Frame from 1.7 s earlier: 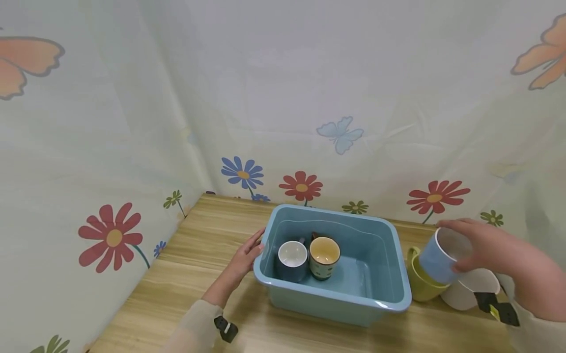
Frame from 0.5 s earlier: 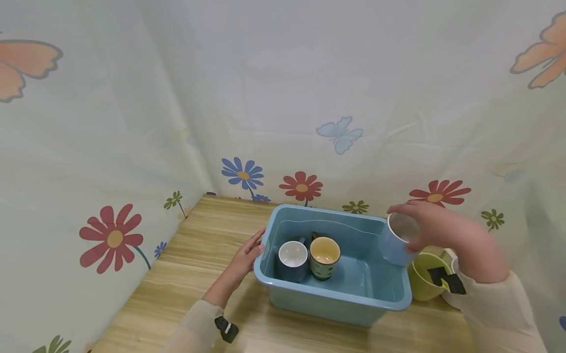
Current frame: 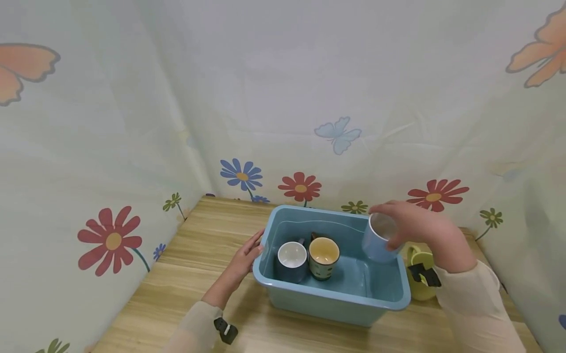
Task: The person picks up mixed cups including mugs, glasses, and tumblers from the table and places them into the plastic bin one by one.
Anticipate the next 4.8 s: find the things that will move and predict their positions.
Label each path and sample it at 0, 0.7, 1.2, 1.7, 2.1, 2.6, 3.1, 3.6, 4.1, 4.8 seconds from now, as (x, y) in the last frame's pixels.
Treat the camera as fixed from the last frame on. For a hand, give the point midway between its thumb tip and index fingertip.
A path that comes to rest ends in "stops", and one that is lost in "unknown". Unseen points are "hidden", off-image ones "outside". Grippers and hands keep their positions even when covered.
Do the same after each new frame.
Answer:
light blue mug: (382, 238) (370, 243) (366, 244) (363, 247) (361, 249) (361, 252) (360, 254) (359, 256) stops
right hand: (368, 231) (355, 236) (352, 237) (349, 239) (347, 242) (347, 242) (346, 244) (345, 245) (345, 247) (343, 249)

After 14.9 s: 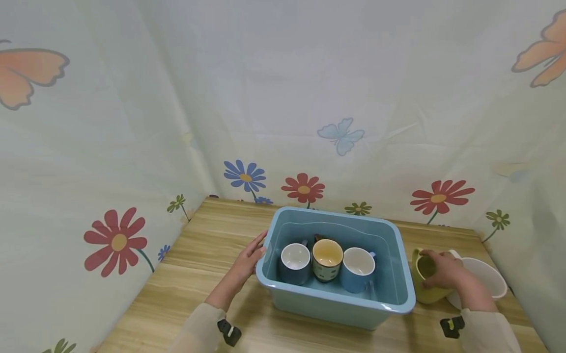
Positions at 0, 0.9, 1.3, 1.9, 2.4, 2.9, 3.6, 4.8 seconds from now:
yellow-green mug: (432, 277) (431, 273) (431, 271) (434, 266) (438, 260) (444, 253) (447, 246) (431, 234)
right hand: (413, 266) (413, 261) (414, 259) (419, 254) (423, 247) (430, 240) (434, 234) (415, 226)

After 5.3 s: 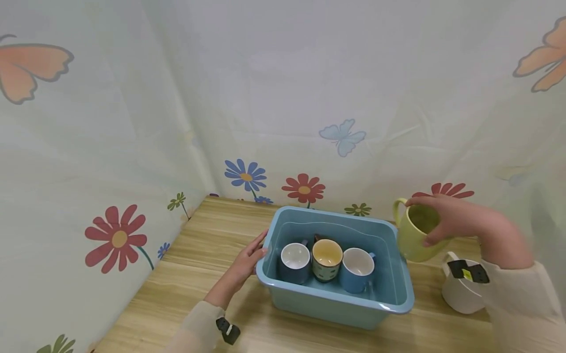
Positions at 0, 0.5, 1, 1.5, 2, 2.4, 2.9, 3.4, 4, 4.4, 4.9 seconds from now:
yellow-green mug: (422, 232) (403, 232) (387, 233) (369, 239) (356, 246) (345, 250) (332, 255) (326, 261) (318, 266) (315, 268) (310, 270)
right hand: (405, 224) (389, 224) (371, 227) (354, 236) (341, 242) (334, 246) (322, 250) (313, 258) (307, 264) (303, 266) (300, 269)

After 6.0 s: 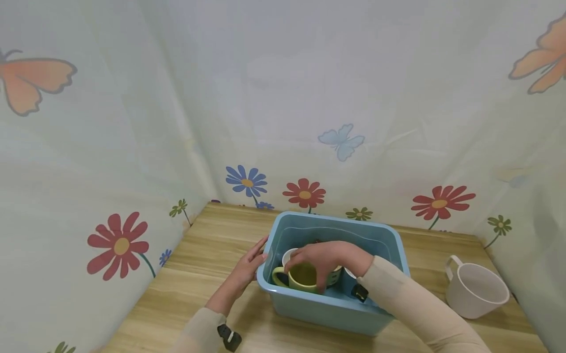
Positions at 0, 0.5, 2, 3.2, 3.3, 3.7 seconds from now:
yellow-green mug: (305, 277) (304, 279) (305, 284) (308, 285) stops
right hand: (294, 280) (294, 281) (296, 290) stops

